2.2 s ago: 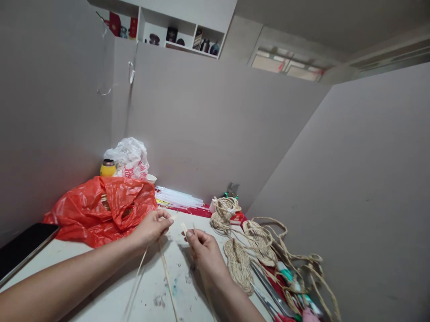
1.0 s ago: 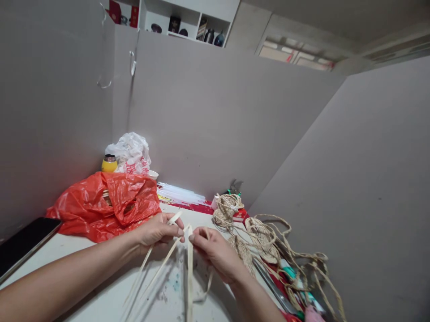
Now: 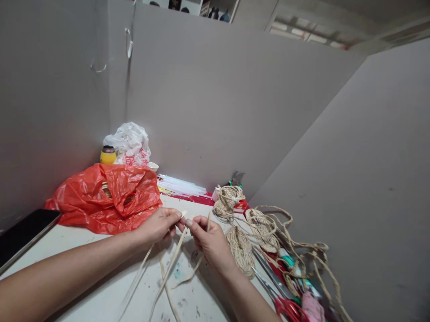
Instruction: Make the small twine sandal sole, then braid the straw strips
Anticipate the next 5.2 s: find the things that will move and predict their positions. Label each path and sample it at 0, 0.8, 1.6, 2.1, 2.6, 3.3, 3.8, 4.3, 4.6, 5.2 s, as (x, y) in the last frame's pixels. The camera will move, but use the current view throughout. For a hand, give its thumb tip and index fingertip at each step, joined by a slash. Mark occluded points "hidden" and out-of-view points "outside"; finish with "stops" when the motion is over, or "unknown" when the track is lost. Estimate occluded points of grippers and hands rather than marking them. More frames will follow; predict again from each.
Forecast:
bunch of pale straw strips: (178, 246) (188, 239) (180, 244) (178, 252) (178, 244) (207, 220) (247, 226) (202, 229) (201, 228) (214, 242)
single thin straw strip: hidden hidden hidden hidden hidden hidden (147, 269) (140, 285) stops
left hand: (186, 213)/(184, 226) (193, 219)/(195, 232) (196, 219)/(195, 232) (195, 221)/(192, 241) (194, 218)/(191, 231) (197, 230)/(196, 240) (175, 205)/(175, 212) (189, 219)/(178, 226) (189, 220)/(179, 226) (194, 270)/(186, 270)
right hand: (187, 219)/(191, 228) (191, 218)/(179, 210) (190, 220)/(183, 207) (191, 220)/(184, 212) (191, 219)/(181, 209) (230, 203)/(219, 205) (268, 195)/(264, 204) (186, 222)/(188, 232) (190, 222)/(191, 235) (203, 211)/(206, 225)

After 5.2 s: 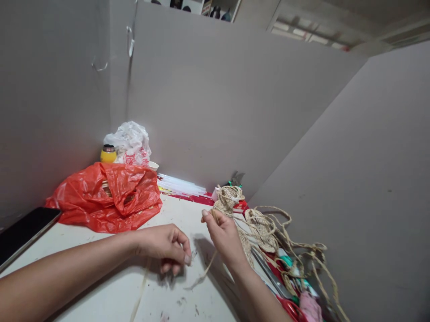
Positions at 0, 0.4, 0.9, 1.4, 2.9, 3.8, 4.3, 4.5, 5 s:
bunch of pale straw strips: (214, 241) (209, 256) (180, 254) (172, 246) (170, 246) (174, 245) (174, 244) (176, 245) (179, 243)
left hand: (194, 269)/(186, 269) (159, 221)/(154, 224) (194, 243)/(198, 243) (196, 227)/(189, 235) (194, 219)/(187, 236) (192, 229)/(185, 238) (188, 225)/(182, 229) (188, 227)/(183, 232) (188, 221)/(187, 230)
right hand: (203, 210)/(206, 225) (204, 208)/(198, 216) (189, 217)/(177, 213) (195, 215)/(182, 210) (193, 218)/(187, 218) (186, 221)/(186, 226) (189, 218)/(188, 224) (187, 221)/(188, 224) (191, 216)/(191, 220)

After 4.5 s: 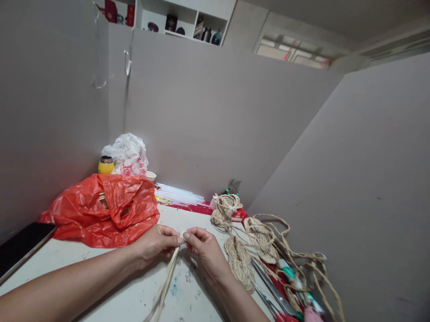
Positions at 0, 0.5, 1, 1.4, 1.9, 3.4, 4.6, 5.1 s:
bunch of pale straw strips: (173, 259) (175, 257) (179, 258) (183, 264) (182, 262) (189, 250) (188, 250) (188, 243)
left hand: (185, 240)/(181, 245) (185, 234)/(184, 244) (184, 235)/(183, 234) (184, 236)/(185, 237) (183, 236)/(180, 236) (180, 230)/(178, 230) (181, 229)/(178, 231) (182, 229)/(183, 229)
right hand: (184, 233)/(185, 237) (187, 228)/(188, 233) (193, 226)/(197, 230) (179, 237)/(185, 242) (179, 241)/(186, 244) (184, 233)/(190, 238) (192, 230)/(186, 233) (189, 231)/(194, 233)

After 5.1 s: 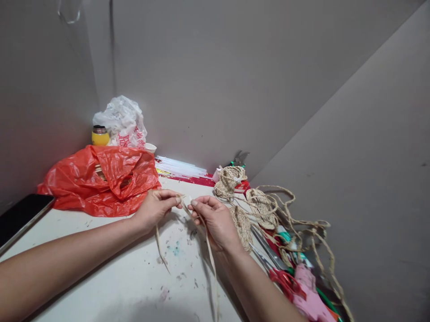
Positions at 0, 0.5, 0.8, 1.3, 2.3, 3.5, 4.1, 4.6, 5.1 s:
bunch of pale straw strips: (189, 213) (193, 221) (181, 221) (172, 218) (169, 224) (188, 217) (188, 212) (184, 206) (187, 210)
left hand: (183, 199)/(184, 200) (184, 204)/(188, 202) (187, 205)/(190, 203) (189, 202)/(186, 207) (185, 212)/(191, 215) (187, 203)/(185, 212) (188, 202)/(185, 211) (186, 199)/(181, 204) (189, 205)/(187, 212)
right hand: (190, 201)/(196, 203) (188, 204)/(189, 201) (186, 204)/(194, 203) (187, 203)/(194, 199) (186, 212)/(191, 226) (184, 211)/(183, 222) (186, 210)/(182, 218) (185, 207)/(182, 215) (187, 211)/(184, 226)

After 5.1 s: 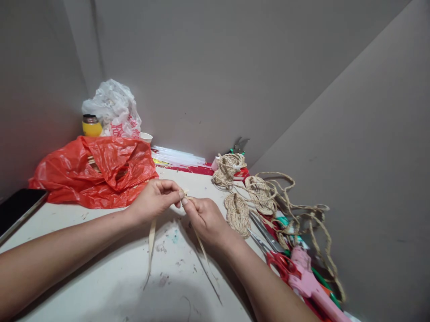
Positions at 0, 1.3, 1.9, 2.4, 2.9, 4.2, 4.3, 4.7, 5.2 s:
bunch of pale straw strips: (183, 199) (176, 202) (176, 202) (182, 211) (183, 209) (180, 199) (182, 196) (190, 193) (190, 193)
left hand: (186, 194)/(183, 201) (185, 191)/(180, 197) (186, 192)/(180, 197) (192, 194)/(185, 202) (191, 197)/(186, 200) (187, 198)/(189, 194) (185, 197)/(186, 198) (180, 205)/(181, 211) (181, 221)/(191, 212)
right hand: (183, 200)/(181, 215) (172, 213)/(174, 219) (182, 202)/(184, 190) (188, 191)/(178, 195) (194, 191)/(183, 192) (188, 192)/(191, 211) (188, 193)/(192, 211) (190, 190)/(193, 210) (192, 187)/(192, 201)

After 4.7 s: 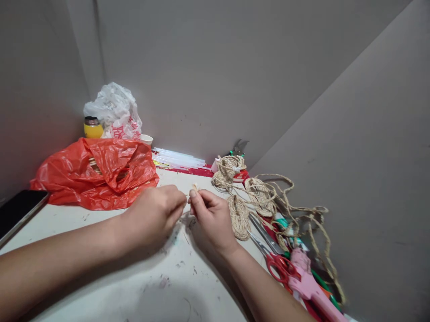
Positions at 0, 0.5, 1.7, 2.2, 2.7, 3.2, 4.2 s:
bunch of pale straw strips: (191, 195) (190, 195) (186, 211) (182, 209) (181, 201) (181, 198) (188, 195)
left hand: (181, 207)/(182, 212) (182, 222)/(192, 214) (189, 201)/(177, 211) (183, 192)/(176, 203) (185, 194)/(180, 206) (186, 189)/(179, 200) (187, 195)/(181, 207)
right hand: (191, 192)/(194, 211) (193, 189)/(193, 203) (186, 204)/(189, 217) (185, 200)/(185, 208) (180, 210)/(177, 216) (186, 201)/(187, 210) (187, 196)/(193, 212)

